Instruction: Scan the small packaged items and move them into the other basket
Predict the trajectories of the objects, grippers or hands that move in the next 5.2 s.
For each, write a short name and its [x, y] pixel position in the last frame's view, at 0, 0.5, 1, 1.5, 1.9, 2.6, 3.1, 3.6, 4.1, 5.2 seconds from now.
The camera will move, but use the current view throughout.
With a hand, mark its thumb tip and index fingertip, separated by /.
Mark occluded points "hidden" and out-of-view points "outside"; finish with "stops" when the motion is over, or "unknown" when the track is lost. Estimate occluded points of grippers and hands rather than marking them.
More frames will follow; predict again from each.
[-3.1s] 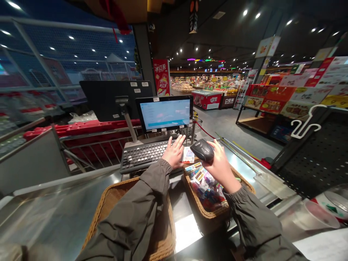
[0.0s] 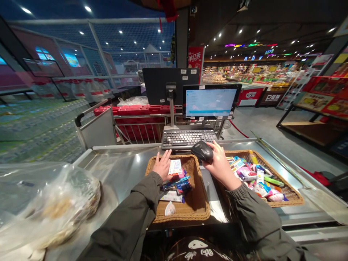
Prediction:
black handheld barcode scanner: [202, 152] [207, 151] [229, 148] [261, 149] [264, 147] [263, 148] [255, 144] [230, 147] [223, 148] [206, 149]
flat white and red packet: [175, 167] [174, 182] [174, 180] stops
yellow, black and blue carded pack: hidden hidden hidden hidden hidden [246, 157] [235, 130] [214, 126] [206, 126] [183, 138]
left hand: [172, 177]/[171, 164] [170, 191]/[171, 174] [199, 184]/[196, 168] [232, 166]/[230, 165] [235, 167]/[234, 168] [235, 162]/[235, 157] [222, 140]/[220, 137] [204, 136]/[203, 133] [197, 137]/[196, 134] [178, 147]/[177, 144]
right hand: [205, 161]/[202, 151] [210, 161]/[206, 149] [230, 159]/[228, 146] [262, 159]/[262, 145] [264, 156]/[265, 143] [264, 157]/[265, 144] [256, 155]/[256, 141] [235, 157]/[230, 145] [226, 159]/[222, 145] [210, 159]/[205, 147]

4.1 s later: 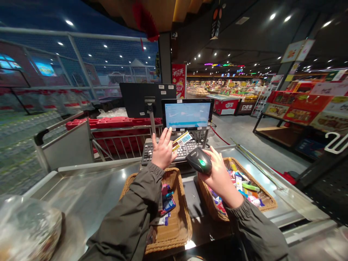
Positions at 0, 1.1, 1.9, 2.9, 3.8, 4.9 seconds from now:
black handheld barcode scanner: [199, 161] [183, 163] [177, 166] [192, 165] [241, 157] [240, 153]
yellow, black and blue carded pack: [182, 141] [161, 153] [154, 181] hidden [158, 185] [158, 185]
left hand: [175, 151]/[174, 148] [157, 163]/[156, 159] [149, 187]/[148, 183] [163, 186]/[163, 179] [217, 178]/[218, 168] [209, 157]/[208, 157]
right hand: [203, 172]/[198, 158] [188, 174]/[183, 161] [180, 177]/[177, 165] [195, 177]/[191, 164] [242, 167]/[241, 153] [241, 162]/[240, 150]

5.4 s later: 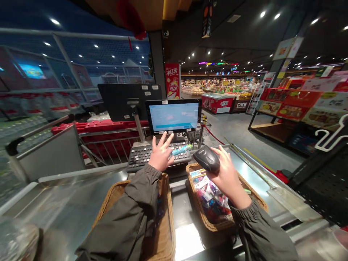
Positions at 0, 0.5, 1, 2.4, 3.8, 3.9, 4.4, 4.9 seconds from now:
black handheld barcode scanner: [207, 159] [188, 169] [182, 172] [160, 182] [172, 188] [180, 182] [217, 168] [219, 165]
light blue candy tube: [182, 150] [165, 156] [159, 158] [136, 195] hidden hidden hidden hidden
left hand: [173, 156]/[172, 156] [155, 164]/[155, 164] [148, 166]/[148, 166] [125, 204]/[125, 205] [149, 217]/[150, 204] [162, 209]/[162, 197] [212, 203]/[208, 193] [206, 192]/[206, 189]
right hand: [211, 171]/[206, 157] [193, 181]/[187, 166] [187, 185]/[182, 170] [166, 195]/[160, 181] [179, 201]/[171, 187] [186, 195]/[179, 180] [218, 181]/[214, 165] [221, 177]/[218, 162]

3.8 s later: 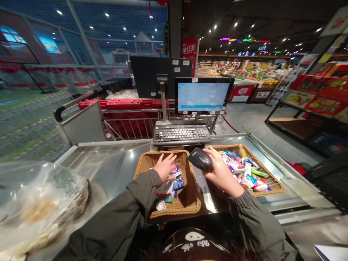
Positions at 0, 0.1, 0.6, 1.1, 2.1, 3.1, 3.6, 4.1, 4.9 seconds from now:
black handheld barcode scanner: [200, 159] [209, 154] [246, 147] [247, 145] [244, 144] [220, 139] [216, 140] [211, 142] [203, 145]
long white and purple stick packet: hidden hidden hidden hidden hidden [203, 127] [205, 125] [205, 125] [184, 136]
left hand: [175, 180]/[175, 171] [186, 176]/[186, 167] [230, 177]/[226, 170] [224, 169]/[224, 167] [216, 159]/[216, 161] [191, 127]/[193, 129] [191, 124]/[193, 127] [191, 124]/[193, 126] [170, 134]/[173, 136]
right hand: [206, 170]/[200, 158] [213, 165]/[208, 153] [245, 158]/[243, 144] [248, 155]/[246, 142] [246, 156]/[244, 141] [224, 149]/[219, 137] [221, 151]/[216, 137] unknown

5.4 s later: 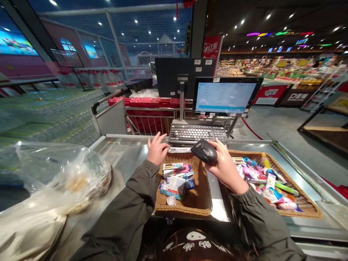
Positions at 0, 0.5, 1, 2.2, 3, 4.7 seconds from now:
black handheld barcode scanner: [204, 152] [194, 156] [191, 160] [271, 151] [279, 148] [274, 145]
long white and purple stick packet: [180, 149] hidden hidden [171, 173] stops
left hand: [168, 147]/[170, 150] [162, 162]/[165, 166] [162, 170]/[164, 174] [242, 174]/[249, 167] [248, 166]/[247, 165] unknown
right hand: [209, 163]/[203, 151] [199, 167]/[193, 155] [197, 171]/[191, 159] [273, 164]/[270, 149] [280, 158]/[278, 145] [275, 157]/[274, 142]

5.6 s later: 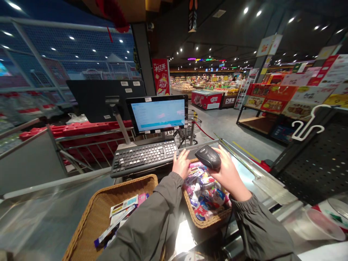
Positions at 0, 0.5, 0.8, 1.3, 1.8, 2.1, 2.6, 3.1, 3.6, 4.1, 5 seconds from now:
black handheld barcode scanner: [208, 157] [189, 163] [178, 168] [171, 172] [163, 174] [154, 179] [142, 187] [139, 198] [144, 198] [173, 186] [207, 168]
pink candy tube: [195, 165] [166, 150] [158, 150] [153, 151] [147, 160] [141, 169] [133, 192] [139, 213] [145, 235] [145, 235] hidden
left hand: [189, 167]/[190, 167] [158, 154]/[159, 154] [147, 156]/[148, 156] [139, 159]/[139, 158] [132, 168]/[132, 167] [124, 179]/[123, 178] [115, 203]/[114, 204] [121, 227]/[121, 224] [128, 250]/[128, 242] [153, 219]/[154, 205] [191, 190]/[191, 182]
right hand: [210, 168]/[208, 154] [195, 175]/[189, 161] [185, 181]/[177, 166] [176, 186]/[170, 168] [169, 188]/[163, 173] [161, 192]/[154, 177] [148, 200]/[142, 185] [145, 211]/[139, 195] [151, 212]/[144, 196] [177, 201]/[172, 183] [212, 180]/[207, 162]

